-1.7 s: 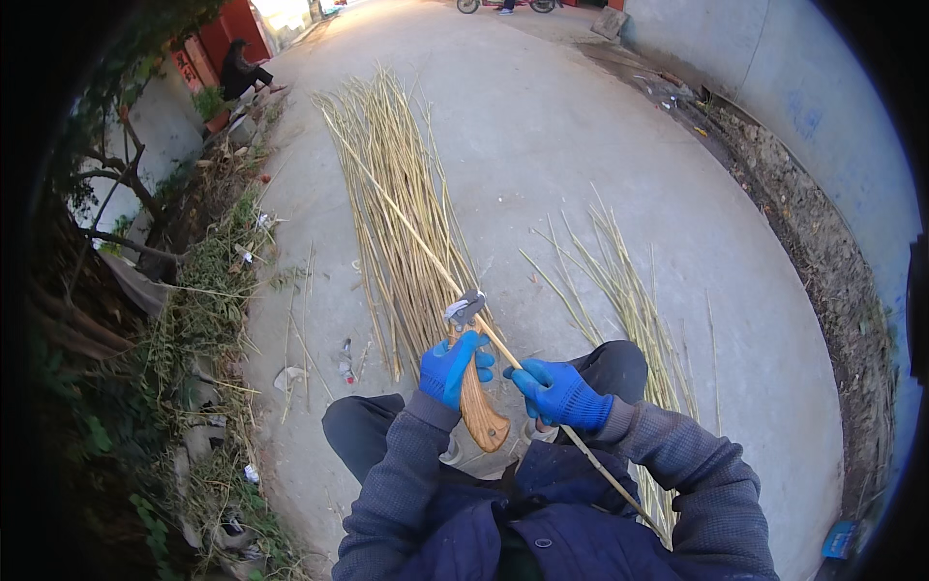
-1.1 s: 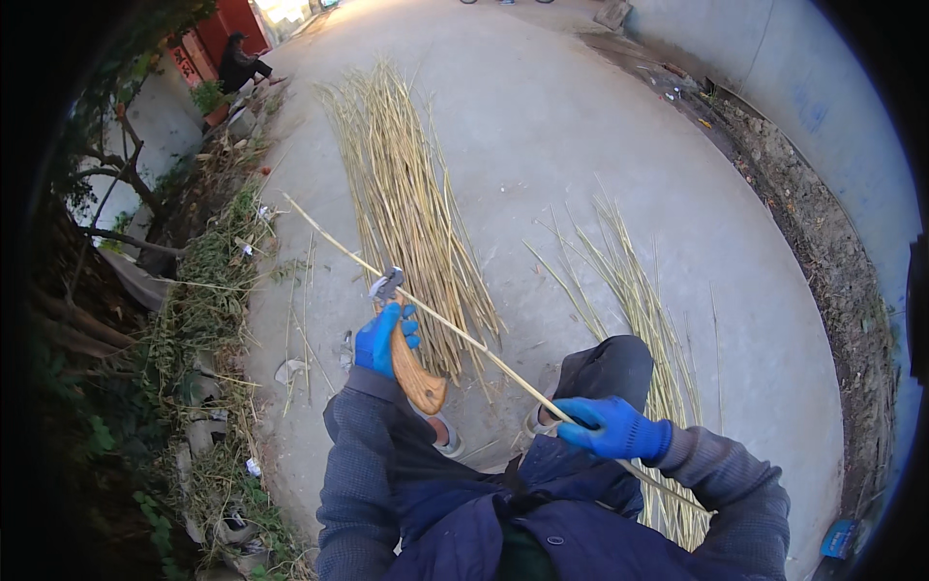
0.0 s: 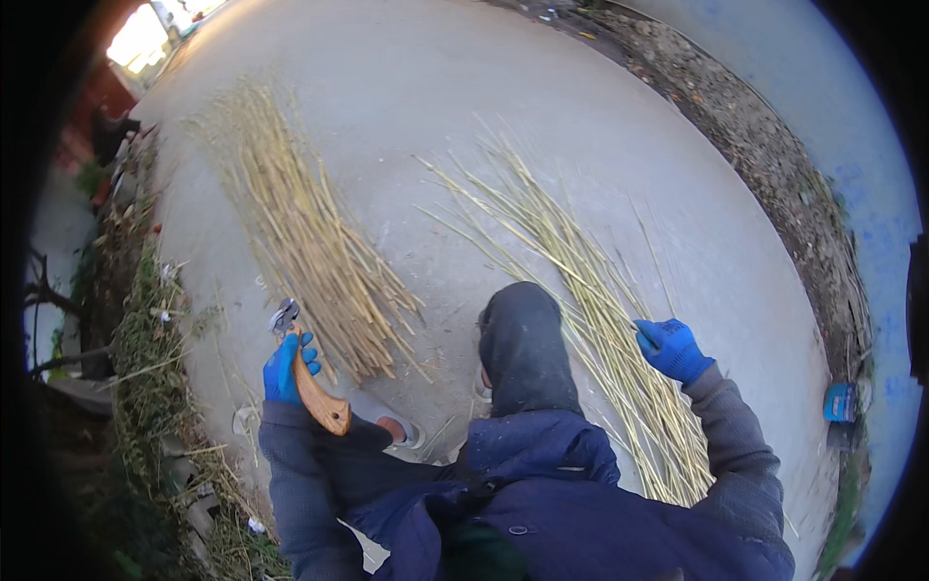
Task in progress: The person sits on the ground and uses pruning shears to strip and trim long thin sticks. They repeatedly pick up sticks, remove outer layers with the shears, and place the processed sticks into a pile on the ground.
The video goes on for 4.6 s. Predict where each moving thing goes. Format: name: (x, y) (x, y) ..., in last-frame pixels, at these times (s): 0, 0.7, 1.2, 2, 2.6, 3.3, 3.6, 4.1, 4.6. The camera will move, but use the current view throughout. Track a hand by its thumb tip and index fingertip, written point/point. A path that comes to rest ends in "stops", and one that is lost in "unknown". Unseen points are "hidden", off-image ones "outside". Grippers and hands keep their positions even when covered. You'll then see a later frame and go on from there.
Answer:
wooden-handled stripping shears: (303, 372) (316, 352) (312, 367) (306, 369) (311, 372) (400, 480) (402, 484) (402, 477) (420, 481)
long thin pale stick: (598, 290) (678, 410) hidden hidden hidden hidden hidden hidden hidden
long thin pale stick: hidden hidden hidden (339, 231) (338, 225) (375, 194) (389, 205) (390, 202) (399, 209)
left hand: (289, 337)/(300, 332) (320, 313)/(322, 311) (303, 331)/(316, 330) (303, 349)/(324, 352) (296, 338)/(311, 335) (422, 473)/(423, 464) (426, 480)/(427, 468) (425, 471)/(422, 463) (444, 479)/(429, 469)
right hand: (641, 337)/(637, 326) (689, 455)/(688, 455) (644, 294)/(647, 280) (412, 361)/(422, 354) (399, 331)/(399, 342) (383, 254)/(377, 261) (393, 255)/(386, 262) (393, 289)/(385, 296) (413, 253)/(398, 268)

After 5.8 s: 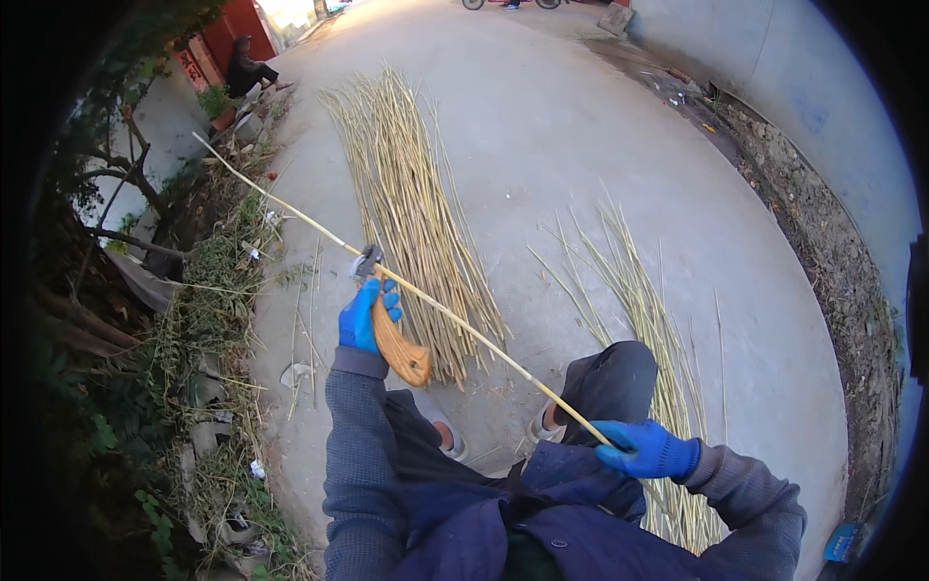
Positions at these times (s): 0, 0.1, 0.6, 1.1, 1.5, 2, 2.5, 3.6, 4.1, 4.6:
wooden-handled stripping shears: (382, 320) (435, 339) (351, 335) (484, 390) (327, 336) (332, 347) (435, 371) (497, 397) (456, 390) (400, 354)
long thin pale stick: (436, 304) (463, 306) (429, 349) (487, 336) (489, 403) (605, 302) (696, 403) hidden hidden hidden
left hand: (363, 279)/(375, 276) (425, 297)/(436, 296) (341, 303)/(350, 302) (482, 351)/(490, 352) (318, 307)/(326, 304) (324, 314)/(332, 310) (444, 337)/(448, 342) (512, 392)/(516, 385) (486, 379)/(488, 377) (406, 338)/(414, 336)
right hand: (602, 460)/(590, 442) (544, 400)/(540, 397) (623, 491)/(614, 477) (511, 375)/(509, 379) (588, 467)/(582, 474) (682, 404)/(671, 402) (700, 438)/(699, 441) (633, 357)/(628, 325) (508, 344)/(495, 337) (517, 339)/(526, 334)

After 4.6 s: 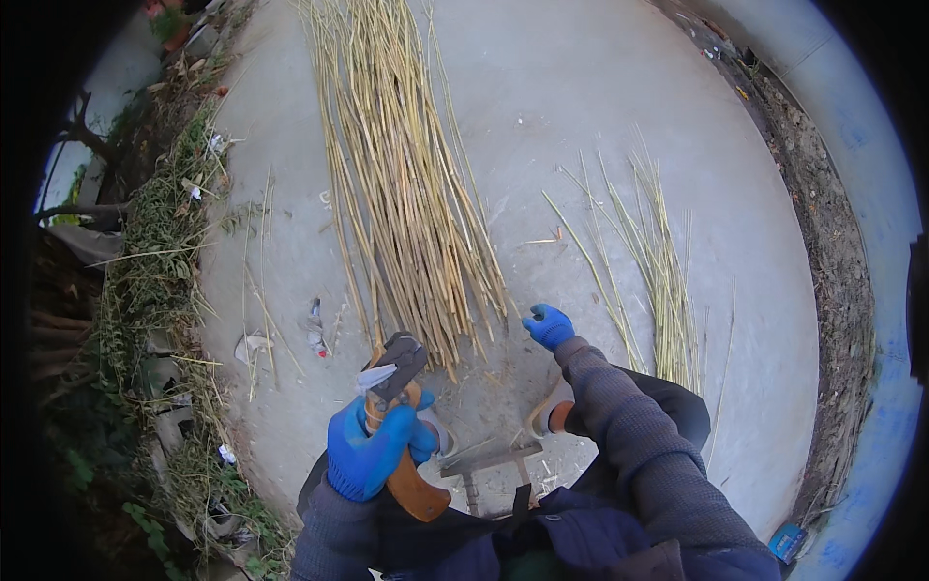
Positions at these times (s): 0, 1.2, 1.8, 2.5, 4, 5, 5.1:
wooden-handled stripping shears: (395, 433) (390, 402) (405, 385) (411, 374) (484, 566) (489, 517) (512, 506)
long thin pale stick: (464, 167) (521, 182) (748, 248) (798, 318) (633, 408) (541, 300) (561, 254)
left hand: (403, 411)/(412, 394) (401, 368)/(409, 361) (412, 340)/(419, 335) (425, 331)/(424, 329) (516, 566)/(508, 552) (530, 498)/(527, 473) (548, 484)/(546, 459)
right hand: (524, 319)/(533, 309) (650, 362)/(650, 359) (818, 519)/(820, 519) (737, 500)/(733, 501) (541, 523)/(526, 503) (593, 492)/(581, 443) (575, 494)/(565, 452)

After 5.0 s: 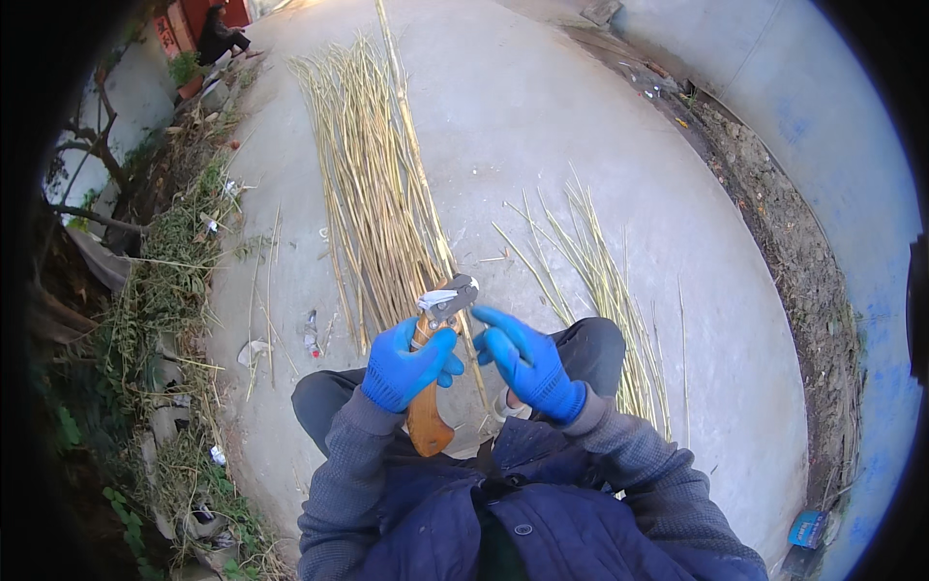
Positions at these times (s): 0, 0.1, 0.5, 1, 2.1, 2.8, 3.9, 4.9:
wooden-handled stripping shears: (425, 366) (441, 356) (442, 344) (407, 297) (449, 324) (461, 335) (299, 268) (358, 293)
long thin pale stick: (418, 167) (419, 152) (400, 202) (447, 267) (483, 289) (483, 288) (499, 356) (667, 467)
left hand: (450, 336)/(452, 333) (461, 324)/(464, 321) (435, 297)/(442, 298) (406, 252)/(412, 254) (440, 276)/(442, 277) (453, 287)/(458, 289) (291, 239)/(295, 238) (370, 266)/(369, 261)
right hand: (492, 323)/(482, 300) (487, 344)/(479, 322) (509, 366)/(511, 353) (578, 405)/(562, 387) (522, 363)/(512, 357) (524, 348)/(515, 349) (665, 492)/(663, 488) (651, 453)/(650, 457)

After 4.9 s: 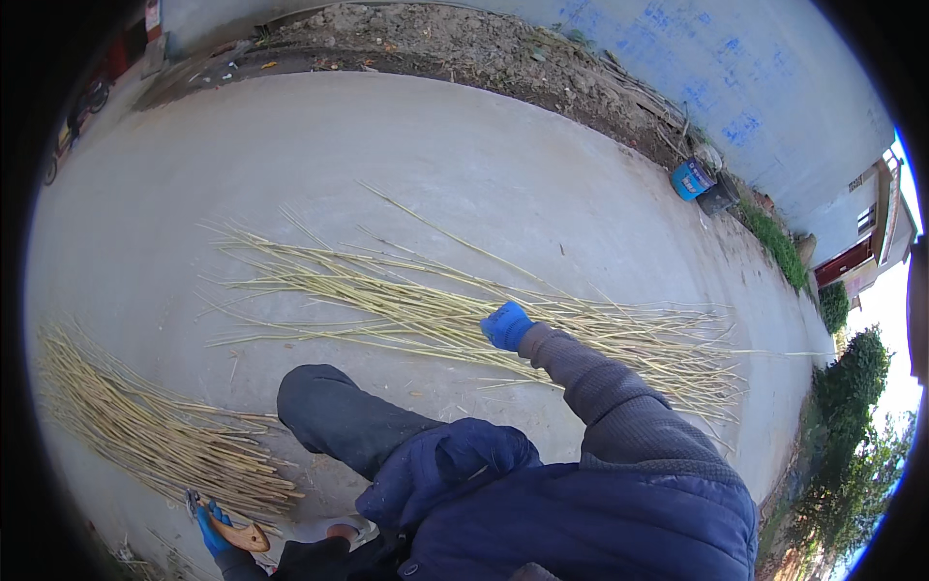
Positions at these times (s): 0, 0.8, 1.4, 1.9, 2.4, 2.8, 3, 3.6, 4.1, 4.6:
wooden-handled stripping shears: (221, 526) (237, 533) (228, 553) (230, 557) (230, 556) (229, 543) (230, 535) (260, 553) outside outside
long thin pale stick: hidden hidden hidden (183, 421) (154, 458) (178, 287) (187, 239) (192, 319) (188, 447) (189, 463)
left hand: (198, 508)/(196, 499) (203, 514)/(213, 505) (205, 540)/(218, 528) (209, 544)/(221, 531) (197, 542)/(209, 528) (193, 533)/(201, 518) (195, 526)/(201, 511) (224, 534)/(231, 518) outside/(377, 580) outside/(343, 574)
right hand: (490, 330)/(493, 331) (494, 296)/(495, 291) (276, 440)/(279, 420) (281, 464)/(286, 462) (215, 478)/(224, 484) (361, 271)/(372, 268) (463, 214)/(470, 213) (327, 353)/(337, 363) (219, 470)/(230, 474) (228, 484)/(235, 493)

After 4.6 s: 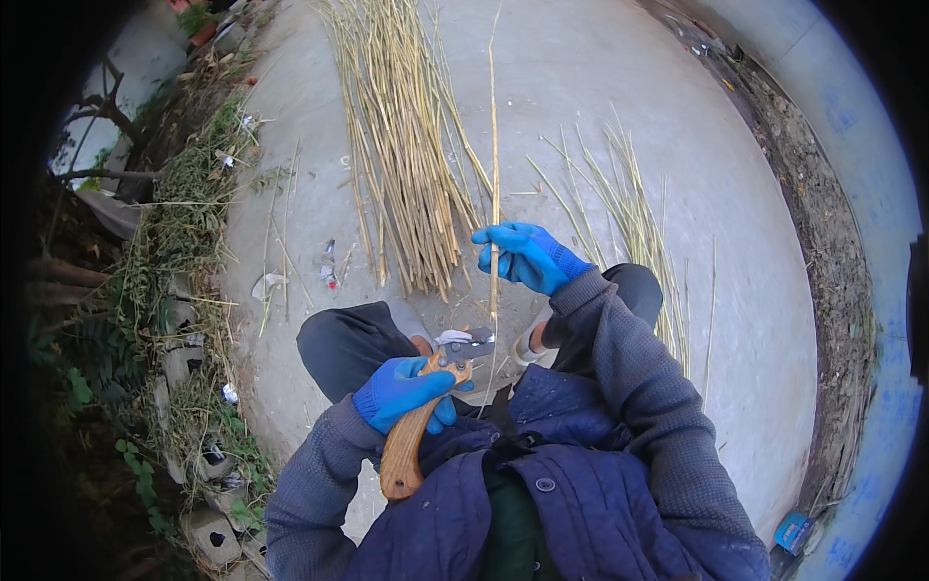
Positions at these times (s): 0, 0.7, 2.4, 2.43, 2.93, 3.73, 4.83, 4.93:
wooden-handled stripping shears: (422, 401) (432, 413) (471, 421) (470, 416) (477, 285) (427, 183) (532, 259) (522, 258)
long thin pale stick: (495, 182) (486, 182) (554, 180) (553, 182) (507, 141) (506, 216) (576, 225) (566, 222)
left hand: (444, 375)/(452, 385) (454, 388)/(461, 399) (499, 415)/(488, 411) (499, 414)/(488, 410) (504, 248)/(502, 254) (430, 136)/(437, 140) (550, 216)/(545, 219) (536, 211)/(532, 216)
right hand: (496, 232)/(480, 240) (486, 250)/(460, 252) (545, 187)/(526, 199) (544, 188)/(525, 200) (546, 245)/(535, 233) (656, 452)/(647, 435) (616, 300)/(601, 285) (601, 290)/(588, 288)

